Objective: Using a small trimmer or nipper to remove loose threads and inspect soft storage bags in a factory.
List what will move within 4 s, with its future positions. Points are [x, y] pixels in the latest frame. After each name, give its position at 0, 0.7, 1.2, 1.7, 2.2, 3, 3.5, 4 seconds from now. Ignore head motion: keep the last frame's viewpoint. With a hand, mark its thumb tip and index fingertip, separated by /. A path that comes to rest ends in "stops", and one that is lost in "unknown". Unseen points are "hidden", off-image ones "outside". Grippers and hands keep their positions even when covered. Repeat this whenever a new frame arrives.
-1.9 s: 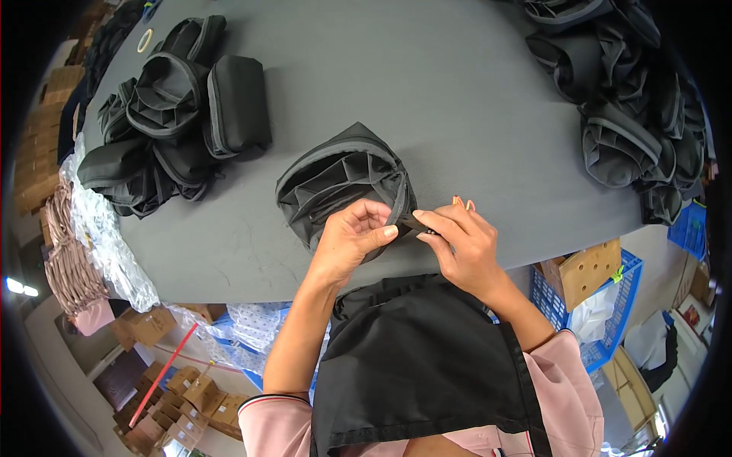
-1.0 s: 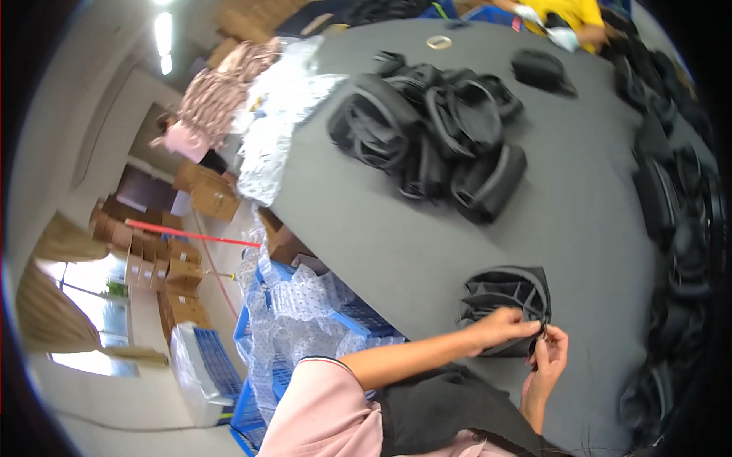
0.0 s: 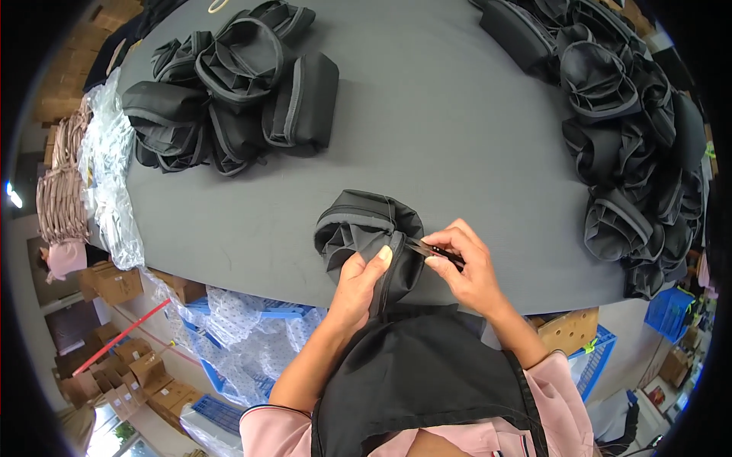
black zip pouch with grey trim: [369, 240] [381, 244] [385, 248] [380, 238] [364, 212] [382, 230] [385, 237] [391, 239]
thread snips with orange loop: [437, 251] [440, 248] [436, 253] [438, 238] [424, 211] [430, 248] [459, 234] [443, 251]
left hand: [387, 248]/[399, 254] [399, 260]/[408, 266] [404, 261]/[414, 270] [379, 228]/[400, 230] [398, 217]/[394, 221] [415, 216]/[403, 215] [414, 221]/[409, 228] [414, 218]/[413, 226]
right hand: [431, 258]/[432, 244] [446, 254]/[443, 238] [444, 262]/[440, 248] [441, 248]/[439, 239] [406, 209]/[416, 201] [418, 253]/[421, 236] [439, 241]/[445, 235] [442, 259]/[449, 239]

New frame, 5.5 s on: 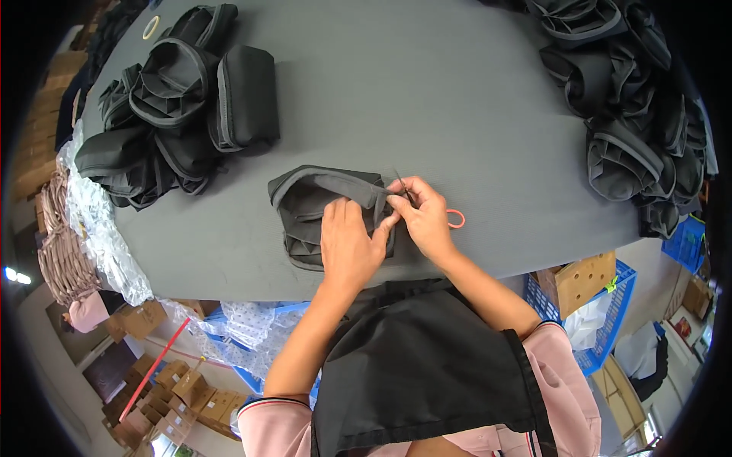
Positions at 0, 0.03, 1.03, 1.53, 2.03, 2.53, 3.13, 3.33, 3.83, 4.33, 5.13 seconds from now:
black zip pouch with grey trim: [329, 214] [328, 212] [326, 202] [326, 203] [326, 203] [326, 204] [327, 208] [331, 211] [328, 209] [341, 214] [356, 256]
thread snips with orange loop: [408, 194] [407, 194] [407, 208] [399, 205] [404, 204] [404, 211] [395, 203] [438, 180] [397, 181] [414, 187] [411, 187]
left hand: [385, 221]/[358, 214] [378, 218]/[358, 215] [367, 193]/[355, 190] [369, 192]/[359, 187] [372, 193]/[364, 183] [373, 195]/[364, 186] [370, 195]/[367, 187] [382, 197]/[369, 189] [377, 210]/[380, 201] [408, 210]/[394, 202] [424, 253]/[406, 233]
right hand: [389, 200]/[393, 192] [386, 198]/[390, 191] [408, 217]/[410, 197] [405, 211]/[404, 198] [407, 210]/[409, 200] [412, 218]/[408, 203] [405, 209]/[392, 197] [428, 188]/[430, 177] [378, 188]/[386, 173] [397, 168]/[403, 168] [393, 193]/[395, 202]

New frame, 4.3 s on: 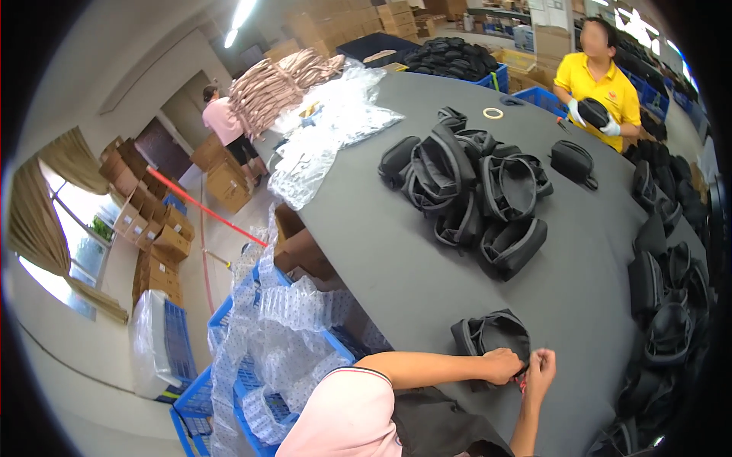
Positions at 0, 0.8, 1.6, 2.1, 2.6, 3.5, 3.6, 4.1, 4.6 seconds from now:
black zip pouch with grey trim: [492, 346] [480, 369] [494, 385] [490, 386] [502, 379] [522, 375] [516, 379] [477, 250] [455, 253]
thread snips with orange loop: [531, 371] [534, 368] [522, 395] [524, 394] [518, 404] [523, 411] [528, 433] [574, 426] [653, 382]
left hand: [509, 380]/[508, 370] [501, 403]/[502, 388] [506, 399]/[505, 393] [500, 400]/[499, 394] [514, 373]/[516, 369] [510, 358]/[513, 366] [498, 345]/[506, 354] [466, 287]/[467, 265] [449, 292]/[455, 277]
right hand: [535, 355]/[537, 358] [526, 363]/[520, 368] [520, 401]/[529, 390] [522, 397]/[531, 389] [514, 408]/[525, 399] [515, 416]/[526, 408] [518, 426]/[529, 416] [578, 411]/[570, 407] [660, 372]/[666, 359]

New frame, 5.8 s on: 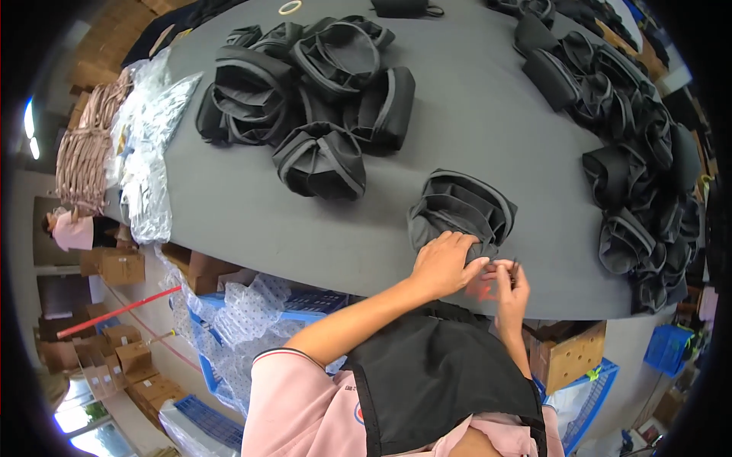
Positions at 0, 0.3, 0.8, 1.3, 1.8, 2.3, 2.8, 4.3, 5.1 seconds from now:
black zip pouch with grey trim: [320, 162] [320, 162] [316, 164] [344, 204] [322, 202] [331, 195] [333, 195] [354, 214] [367, 173]
thread snips with orange loop: [512, 272] [518, 259] [558, 242] [411, 221] [406, 247] [397, 223] [415, 213] [403, 240] [480, 143]
black zip pouch with grey trim: [461, 217] [457, 233] [466, 192] stops
left hand: [483, 266]/[474, 243] [483, 263]/[473, 238] [354, 179]/[345, 179] [361, 250]/[345, 239] [355, 238]/[344, 244] [361, 246]/[353, 256] [358, 245]/[349, 256] [319, 248]/[322, 232] [348, 211]/[347, 206]
right hand: [506, 264]/[500, 262] [504, 257]/[502, 258] [543, 231]/[541, 243] [390, 243]/[390, 219] [386, 254]/[392, 243] [375, 236]/[374, 227] [391, 225]/[388, 226] [389, 240]/[397, 240] [442, 141]/[430, 152]

